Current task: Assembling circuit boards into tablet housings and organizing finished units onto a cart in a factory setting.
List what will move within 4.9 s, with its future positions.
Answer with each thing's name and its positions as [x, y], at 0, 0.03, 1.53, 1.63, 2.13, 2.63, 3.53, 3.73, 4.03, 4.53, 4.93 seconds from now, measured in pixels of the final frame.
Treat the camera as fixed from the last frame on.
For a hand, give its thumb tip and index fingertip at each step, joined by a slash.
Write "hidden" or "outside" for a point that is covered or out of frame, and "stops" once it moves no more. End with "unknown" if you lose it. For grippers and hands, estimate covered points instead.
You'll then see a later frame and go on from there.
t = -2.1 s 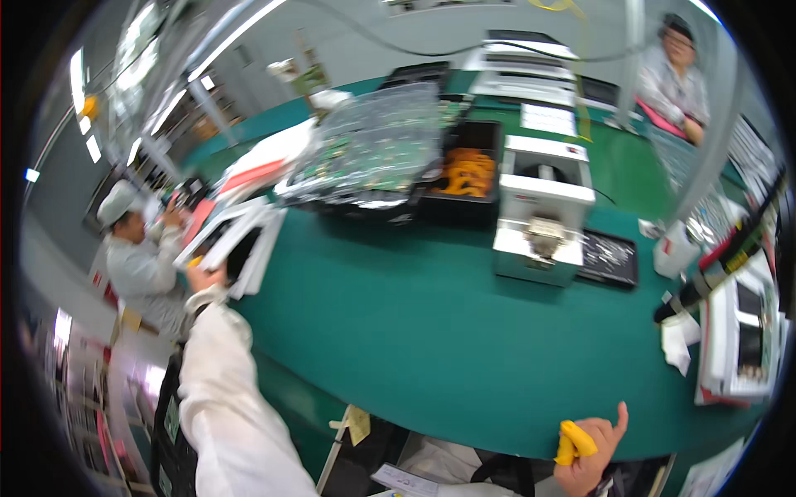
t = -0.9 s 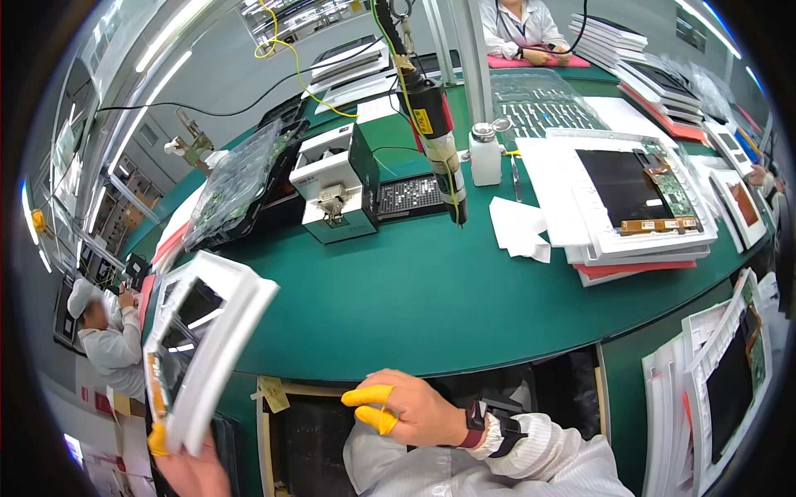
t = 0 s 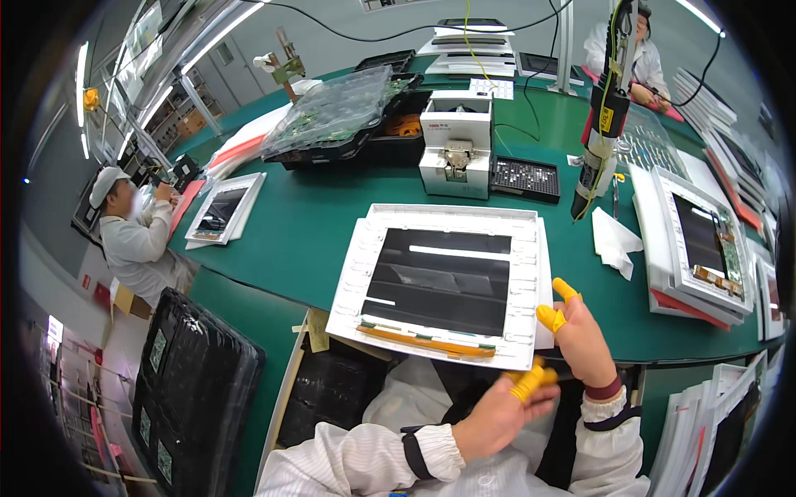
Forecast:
white tablet housing with black screen and no circuit board, on a foam sheet: [440, 285] [439, 284] [460, 276] [460, 278] [460, 277] [469, 248] stops
left hand: [526, 376]/[533, 363] [531, 383]/[539, 371] [359, 282]/[356, 263] [360, 283]/[356, 263] [358, 284]/[353, 262] [374, 280]/[368, 246] [630, 276]/[631, 274] [638, 288]/[643, 285] [635, 288]/[636, 283] [635, 303]/[637, 289] [637, 332]/[630, 310]
right hand: [540, 312]/[549, 290] [542, 312]/[551, 294] [549, 314]/[556, 279] [550, 313]/[559, 279] [548, 313]/[557, 282] [662, 327]/[671, 308] [685, 303]/[679, 299] [690, 309]/[688, 299] [683, 311]/[682, 303] [683, 323]/[686, 312] [684, 330]/[686, 322]

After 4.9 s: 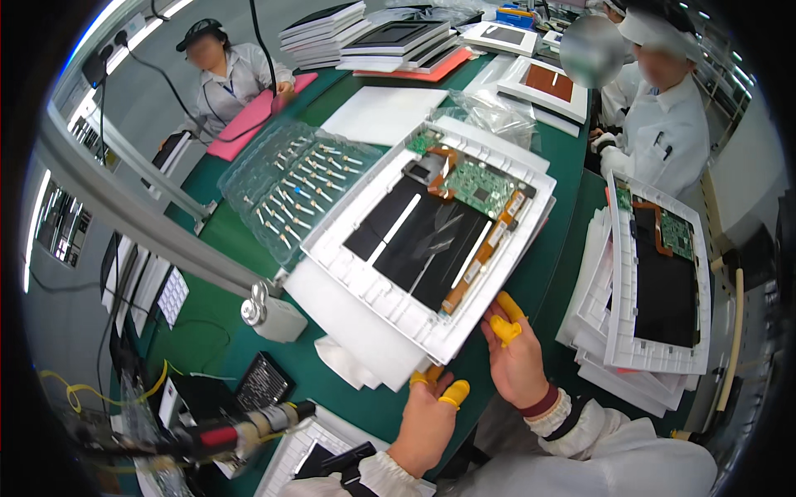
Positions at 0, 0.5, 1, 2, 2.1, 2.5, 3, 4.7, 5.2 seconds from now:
tall uneven stack of tablet housings with circuit boards and foam sheets: [653, 286] [653, 286] [653, 286] [653, 286] [653, 286] [658, 286] [660, 284] [558, 90] [391, 51]
neat stack of tablet housings with circuit boards and foam sheets: [429, 236] [445, 220] stops
left hand: [463, 387]/[439, 363] [434, 388]/[427, 371] [511, 326]/[512, 323] [556, 269]/[565, 281] [554, 265]/[562, 279] [564, 270]/[573, 284] [593, 274]/[596, 291] unknown
right hand: [502, 318]/[496, 294] [482, 361]/[489, 329] [724, 346]/[717, 331] [685, 348]/[678, 351] [681, 347]/[673, 350] [692, 338]/[682, 338] [691, 343]/[688, 333] [688, 105]/[677, 110] [498, 19]/[487, 21]

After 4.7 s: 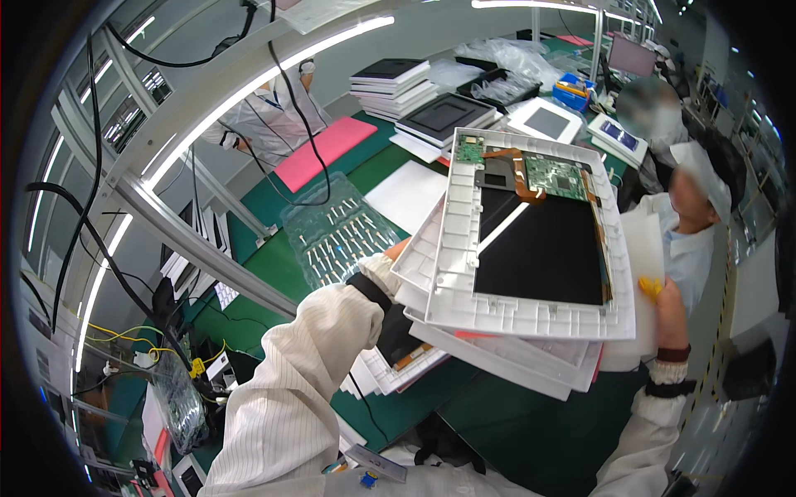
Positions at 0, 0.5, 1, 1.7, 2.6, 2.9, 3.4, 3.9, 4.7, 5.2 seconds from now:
tall uneven stack of tablet housings with circuit boards and foam sheets: [529, 246] [427, 165] [355, 181] [340, 195] [331, 163] [250, 192] stops
right hand: [648, 279]/[641, 276] [516, 152]/[509, 149] [435, 149]/[429, 145] [416, 147]/[410, 145] [441, 139]/[437, 134] [470, 150]/[464, 145] [575, 260]/[562, 245] [534, 400]/[538, 391] [495, 419]/[517, 392] [486, 429]/[503, 401]

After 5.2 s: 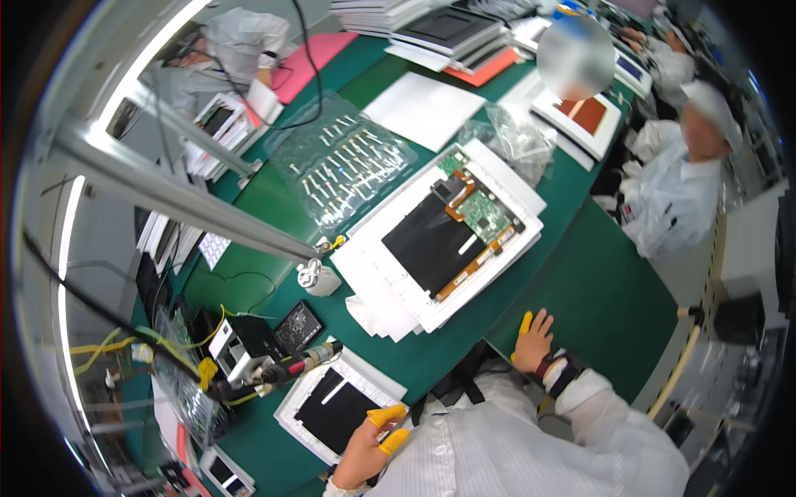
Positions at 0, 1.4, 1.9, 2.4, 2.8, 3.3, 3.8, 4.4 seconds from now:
neat stack of tablet housings with circuit boards and foam sheets: [444, 236] [444, 236] [444, 236] [436, 239] [436, 239] [436, 235] [445, 242] [475, 104]
left hand: [408, 436]/[404, 413] [438, 474]/[438, 456] [434, 412]/[432, 389] [376, 321]/[401, 297] [386, 310]/[406, 298] [390, 313]/[404, 300] [393, 334]/[412, 313] [381, 159]/[407, 157]
right hand: [517, 354]/[531, 323] [525, 331]/[539, 315] [558, 263]/[552, 259] [541, 194]/[527, 193] [527, 202]/[514, 199] [509, 215]/[500, 214] [531, 224]/[517, 219] [569, 129]/[555, 123]

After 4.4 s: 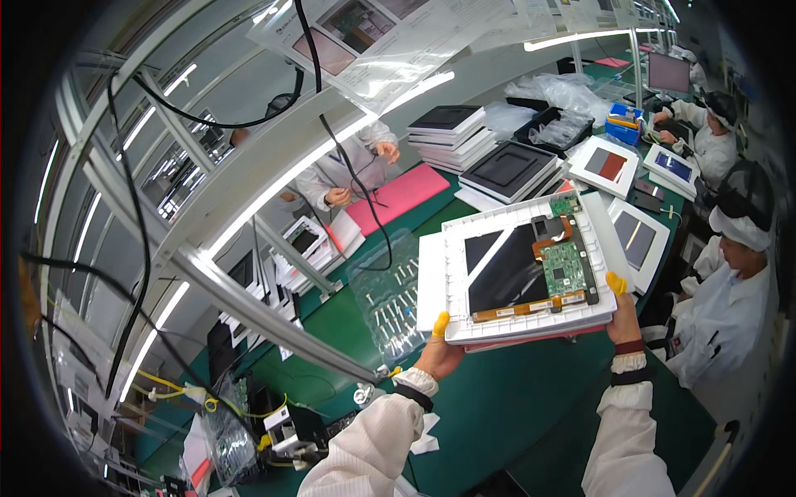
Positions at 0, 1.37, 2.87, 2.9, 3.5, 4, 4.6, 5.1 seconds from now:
neat stack of tablet housings with circuit boards and foam sheets: [522, 271] [419, 233] [315, 213] [315, 213] [315, 213] [315, 213] hidden hidden
left hand: [441, 313]/[466, 309] [360, 269]/[381, 264] [452, 427]/[463, 415] [457, 445]/[468, 432] outside outside outside outside
right hand: [610, 281]/[601, 274] [475, 205]/[468, 209] [485, 468]/[475, 463] [486, 478]/[476, 473] outside outside outside outside

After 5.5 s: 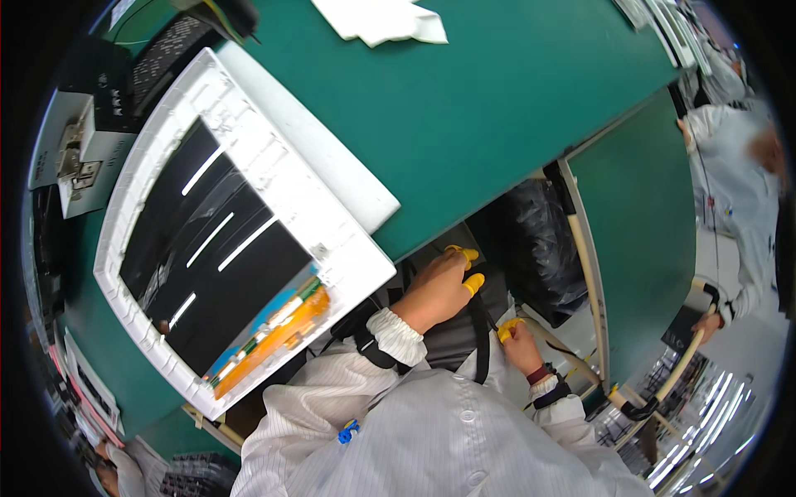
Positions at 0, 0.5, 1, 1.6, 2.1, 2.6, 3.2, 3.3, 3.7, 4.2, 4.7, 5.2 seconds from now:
green-topped cart with cream handle: [634, 236] [634, 236] [634, 236] [642, 263] [663, 302] [632, 233] [614, 232] [618, 226] [615, 206] [605, 199] [600, 193] [598, 193]
left hand: [478, 278]/[472, 257] [477, 329]/[479, 306] [483, 343]/[483, 319] [562, 348]/[571, 327] [621, 332]/[631, 321] [620, 320]/[625, 309] [590, 324]/[601, 316] [588, 324]/[599, 314] [618, 324]/[630, 312] [624, 328]/[634, 315] [621, 331]/[620, 327] [622, 333]/[622, 328]
right hand: [506, 335]/[508, 328] [506, 334]/[504, 329] [592, 398]/[596, 382] [632, 388]/[628, 374] [619, 370]/[617, 359] [571, 278]/[566, 274] [574, 264]/[572, 260] [574, 270]/[574, 266] [554, 287]/[550, 278] [536, 324]/[531, 319] [532, 332]/[526, 328] [526, 339]/[521, 335]

